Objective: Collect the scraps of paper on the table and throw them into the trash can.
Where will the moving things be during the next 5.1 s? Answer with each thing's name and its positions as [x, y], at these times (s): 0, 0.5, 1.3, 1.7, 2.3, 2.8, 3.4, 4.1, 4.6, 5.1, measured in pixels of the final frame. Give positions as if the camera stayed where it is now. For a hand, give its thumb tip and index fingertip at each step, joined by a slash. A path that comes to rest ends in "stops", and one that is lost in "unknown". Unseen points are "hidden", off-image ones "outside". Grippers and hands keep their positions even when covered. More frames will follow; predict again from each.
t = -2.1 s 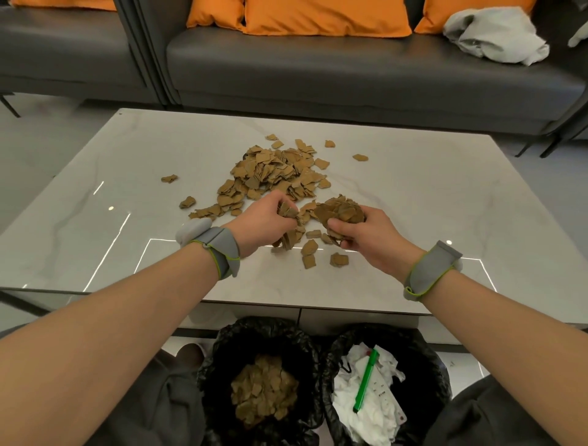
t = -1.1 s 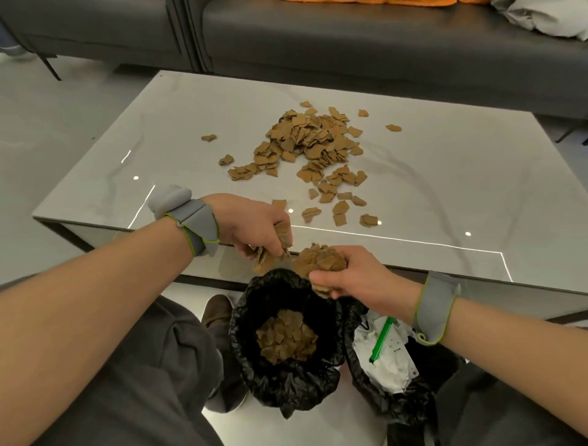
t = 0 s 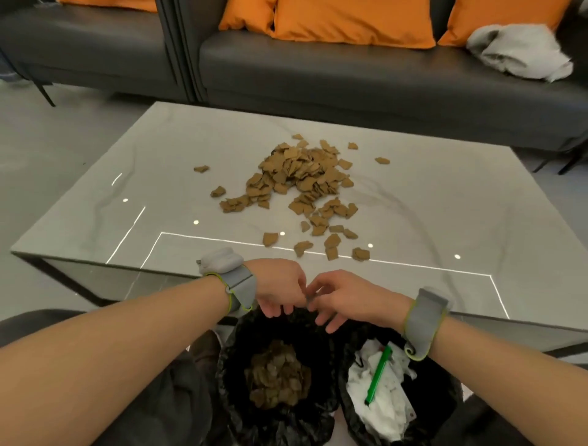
brown cardboard scraps: [299, 177] [306, 166] [300, 178] [298, 182] [296, 189] [295, 162] [294, 180] [312, 213] [327, 222] [331, 226]
left hand: [303, 297]/[301, 300] [310, 229]/[272, 203] [292, 213]/[281, 192] [293, 221]/[282, 200] [292, 220]/[279, 187] [287, 220]/[279, 200] [257, 192]/[235, 172] [288, 215]/[292, 191] [320, 240]/[325, 198] [322, 230]/[331, 213]
right hand: [313, 304]/[306, 295] [332, 240]/[338, 232] [344, 143]/[357, 141] [294, 141]/[289, 131] [257, 140]/[241, 137] [248, 181]/[233, 189] [307, 161]/[307, 151] [334, 210]/[325, 196] [323, 239]/[336, 198] [335, 235]/[334, 218]

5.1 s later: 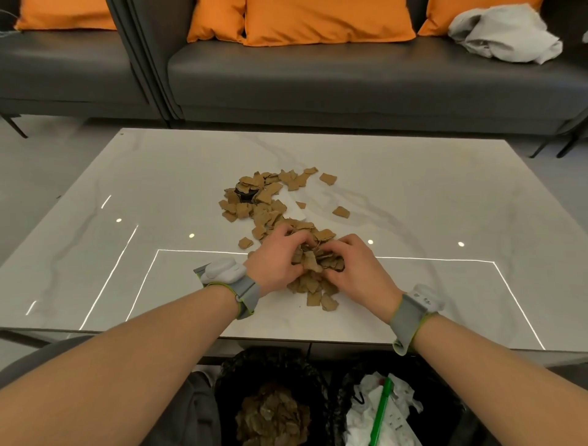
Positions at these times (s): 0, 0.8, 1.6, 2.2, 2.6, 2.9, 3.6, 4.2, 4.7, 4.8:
brown cardboard scraps: [314, 259] [311, 240] [280, 296] [263, 430] [288, 247] [288, 247] [304, 241] [290, 225] [280, 231] [277, 234]
flat white rectangular case: [289, 203] [289, 203] [289, 203] [289, 203] [289, 203] [289, 203] [289, 203] [289, 203] [300, 218] [303, 221]
left hand: [304, 266]/[313, 245] [284, 228]/[289, 214] [248, 306]/[264, 294] [255, 422]/[264, 403] [270, 415]/[274, 394] [291, 306]/[294, 302] [295, 281]/[293, 229] [295, 261]/[307, 223] [255, 243]/[244, 219] [247, 239]/[236, 211]
right hand: [319, 270]/[318, 249] [340, 235]/[345, 236] [304, 319]/[307, 314] [283, 437]/[289, 422] [283, 431]/[276, 405] [305, 320]/[298, 311] [328, 261]/[330, 227] [267, 173]/[277, 158] [239, 209]/[235, 206] [245, 208]/[232, 202]

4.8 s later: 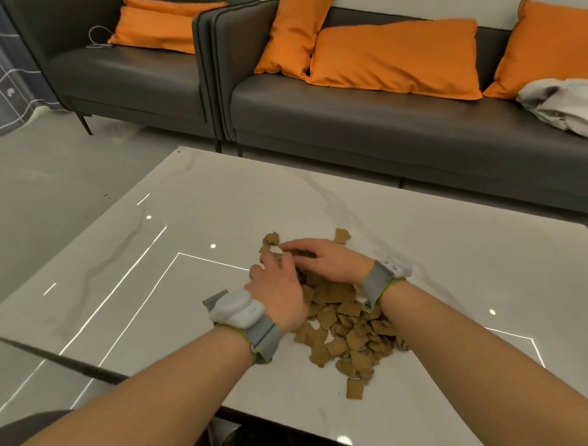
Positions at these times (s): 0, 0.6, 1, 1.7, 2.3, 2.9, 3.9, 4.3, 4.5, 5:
brown cardboard scraps: [336, 313] [343, 340] [343, 340] [343, 340] [343, 340] [343, 340] [373, 362] [344, 329] [335, 315] [318, 316]
small round black container: [300, 255] [294, 284] [297, 291] [302, 274] [389, 338] outside outside stops
flat white rectangular case: [352, 284] [365, 307] [334, 284] [388, 287] [449, 355] outside outside stops
left hand: [291, 298]/[284, 262] [283, 293]/[285, 274] [289, 308]/[286, 274] [294, 309]/[307, 266] [434, 403]/[430, 353] outside [329, 349]/[329, 297] [291, 322]/[292, 279] [295, 296]/[288, 258] [290, 273]/[287, 241]
right hand: [293, 260]/[280, 248] [340, 288]/[337, 275] [343, 298]/[345, 290] [410, 316]/[413, 308] [510, 432]/[493, 411] outside [409, 365]/[413, 315] [378, 308]/[377, 282] [362, 266]/[357, 249] [313, 260]/[304, 242]

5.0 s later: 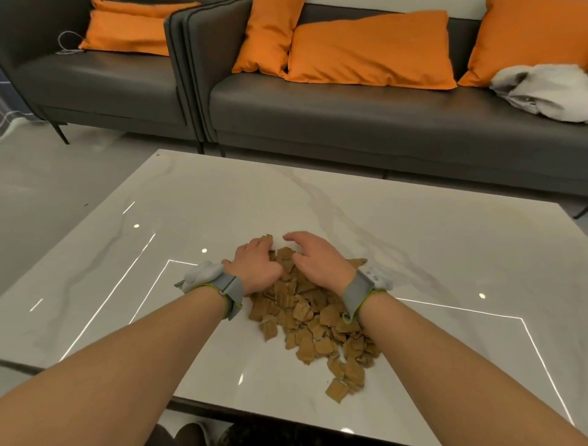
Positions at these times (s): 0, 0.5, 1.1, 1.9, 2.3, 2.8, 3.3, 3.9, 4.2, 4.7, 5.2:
brown cardboard scraps: [303, 308] [318, 314] [318, 333] [317, 329] [327, 309] [335, 294] [338, 327] outside outside [305, 352] [310, 346]
left hand: [274, 268]/[270, 237] [275, 274]/[277, 251] [279, 306]/[296, 271] [313, 341]/[315, 308] [296, 304]/[306, 285] [294, 297]/[306, 277] [301, 356]/[308, 331] outside outside outside [284, 396]/[262, 296]
right hand: [297, 254]/[287, 237] [357, 271]/[347, 247] [361, 324]/[352, 279] [328, 336]/[318, 315] [354, 307]/[349, 299] [369, 307]/[370, 300] [361, 351]/[363, 343] outside outside outside [339, 427]/[368, 327]

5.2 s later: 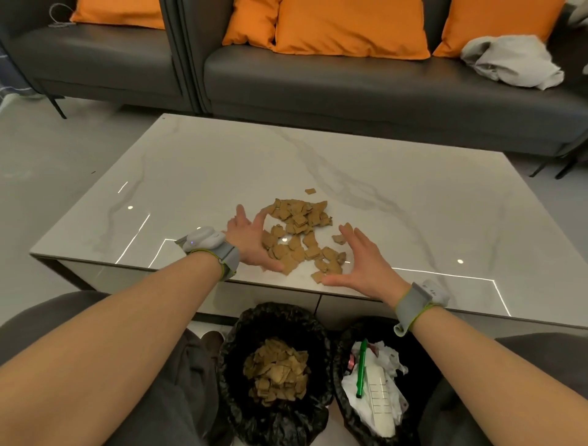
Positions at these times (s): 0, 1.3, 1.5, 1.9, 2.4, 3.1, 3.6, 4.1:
brown cardboard scraps: [300, 237] [297, 235] [302, 231] [305, 232] [305, 226] [321, 212] [310, 262] [290, 326]
left hand: [283, 269]/[263, 209] [264, 251]/[269, 212] [288, 258]/[288, 205] [301, 251]/[297, 218] [289, 232]/[292, 220] [292, 214]/[295, 205] [300, 256]/[304, 246] [276, 334]/[281, 321]
right hand: [320, 281]/[341, 225] [300, 221]/[286, 211] [304, 234]/[301, 201] [302, 247]/[298, 216] [311, 229]/[306, 221] [334, 218]/[333, 212] [324, 274]/[321, 265] [297, 331]/[297, 326]

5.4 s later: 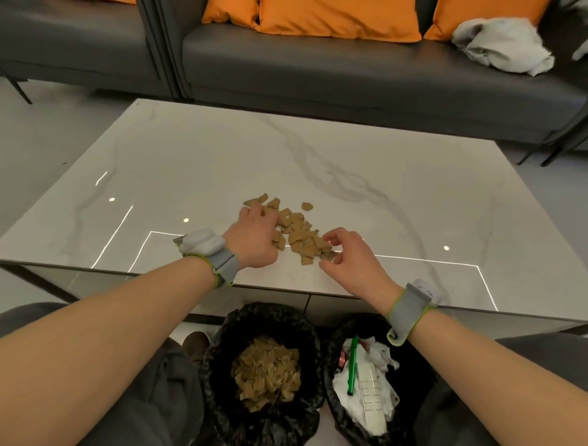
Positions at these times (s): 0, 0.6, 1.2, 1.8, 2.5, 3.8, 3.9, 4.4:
brown cardboard scraps: [299, 235] [293, 224] [288, 222] [291, 223] [297, 239] [299, 335] [296, 339] [263, 380]
left hand: [270, 244]/[274, 221] [271, 232]/[270, 196] [274, 244]/[280, 194] [286, 239]/[280, 215] [284, 236]/[284, 228] [264, 343]/[271, 345] [265, 350]/[271, 349] [279, 326]/[281, 324]
right hand: [320, 259]/[323, 238] [307, 243]/[308, 217] [288, 242]/[288, 200] [287, 237]/[288, 222] [307, 237]/[301, 235] [294, 347]/[291, 338] [290, 353]/[288, 345] [292, 344]/[284, 328]

